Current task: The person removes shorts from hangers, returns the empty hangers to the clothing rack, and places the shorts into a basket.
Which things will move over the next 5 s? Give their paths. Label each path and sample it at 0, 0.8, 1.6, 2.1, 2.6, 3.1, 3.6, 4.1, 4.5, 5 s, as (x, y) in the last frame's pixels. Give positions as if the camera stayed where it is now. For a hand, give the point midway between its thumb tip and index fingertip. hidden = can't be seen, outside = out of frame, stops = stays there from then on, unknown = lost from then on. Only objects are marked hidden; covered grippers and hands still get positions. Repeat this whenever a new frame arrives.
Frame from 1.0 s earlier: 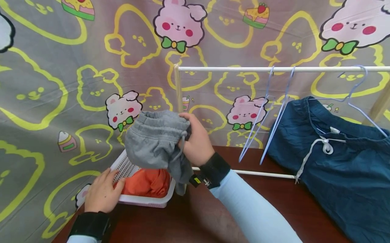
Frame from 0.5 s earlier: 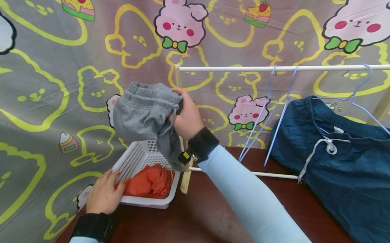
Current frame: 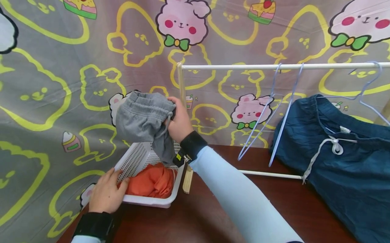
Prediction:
gray shorts: (145, 122) (153, 153) (151, 156) (157, 157) stops
left hand: (122, 176) (123, 176) (123, 176) (122, 176) (122, 176) (123, 176) (122, 176) (122, 177) (123, 176) (139, 166)
right hand: (168, 108) (166, 142) (166, 146) (167, 152) (173, 155) (189, 160) (227, 163) (257, 169) (270, 175) (276, 180)

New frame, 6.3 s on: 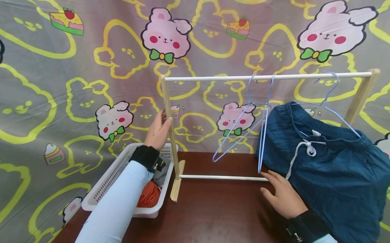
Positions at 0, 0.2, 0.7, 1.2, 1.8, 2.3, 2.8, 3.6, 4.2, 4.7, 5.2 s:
dark blue drawstring shorts: (326, 168) (326, 168) (326, 168) (326, 168) (326, 168) (326, 168) (326, 168) (311, 165) (313, 160) (318, 163) (318, 182)
light blue wire hanger: (325, 119) (325, 119) (325, 119) (325, 119) (325, 119) (325, 119) (325, 119) (319, 119) (335, 114) (341, 116) (317, 139)
right hand: (260, 182) (261, 183) (262, 184) (270, 186) (278, 175) (337, 145) (355, 141) (355, 142) (371, 137) (381, 143) (361, 159)

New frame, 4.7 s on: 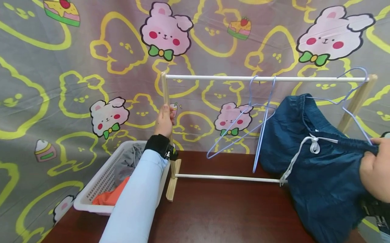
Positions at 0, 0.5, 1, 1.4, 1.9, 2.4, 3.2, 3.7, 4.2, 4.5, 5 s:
dark blue drawstring shorts: (317, 165) (316, 184) (308, 193) (291, 194) (269, 194) (253, 194) (250, 195) (248, 195) (246, 196) (246, 197) (245, 199)
light blue wire hanger: (339, 119) (315, 142) (286, 157) (265, 166) (247, 164) (235, 166) (234, 167) (231, 168) (233, 168) (232, 170) (229, 172)
left hand: (169, 107) (169, 107) (169, 108) (169, 108) (170, 108) (168, 108) (169, 113) (174, 133) (193, 159) (193, 168) (201, 170)
right hand: (377, 146) (357, 162) (333, 174) (311, 178) (286, 171) (272, 171) (271, 172) (268, 171) (269, 172) (268, 173) (266, 174)

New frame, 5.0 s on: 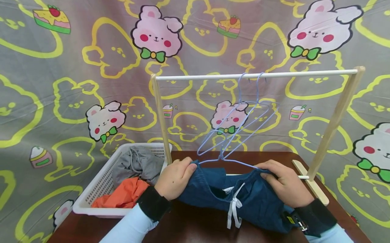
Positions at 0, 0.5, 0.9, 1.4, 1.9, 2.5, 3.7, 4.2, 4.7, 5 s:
dark blue drawstring shorts: (236, 196) (235, 199) (233, 199) (230, 197) (229, 196) (228, 195) (225, 195) (218, 204) (219, 213) (220, 213)
light blue wire hanger: (222, 170) (220, 172) (218, 171) (214, 170) (212, 168) (211, 167) (212, 166) (211, 167) (215, 177) (217, 179)
left hand: (193, 169) (197, 169) (195, 169) (189, 166) (186, 164) (183, 162) (186, 161) (185, 161) (190, 166) (193, 168)
right hand: (258, 171) (256, 172) (258, 173) (267, 174) (271, 177) (273, 178) (265, 178) (262, 177) (267, 174) (263, 182)

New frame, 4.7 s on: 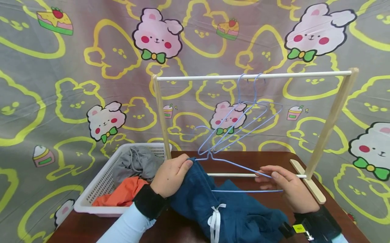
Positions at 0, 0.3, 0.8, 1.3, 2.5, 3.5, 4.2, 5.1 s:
light blue wire hanger: (215, 175) (217, 177) (225, 174) (241, 172) (276, 156) (316, 120) (302, 122) (298, 126)
left hand: (191, 165) (193, 166) (191, 166) (185, 167) (183, 170) (180, 166) (179, 166) (149, 175)
right hand: (266, 171) (262, 180) (274, 178) (294, 177) (321, 172) (348, 146) (328, 145) (312, 159)

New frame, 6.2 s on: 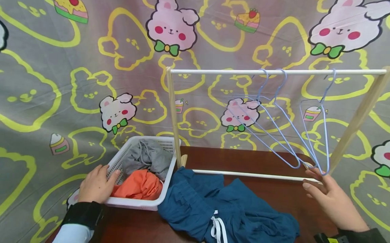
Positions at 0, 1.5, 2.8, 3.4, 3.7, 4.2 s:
dark blue drawstring shorts: (224, 209) (209, 205) (219, 204) (218, 187) (210, 173) (196, 159)
right hand: (307, 174) (208, 214) (223, 199) (223, 161) (221, 148) (207, 133)

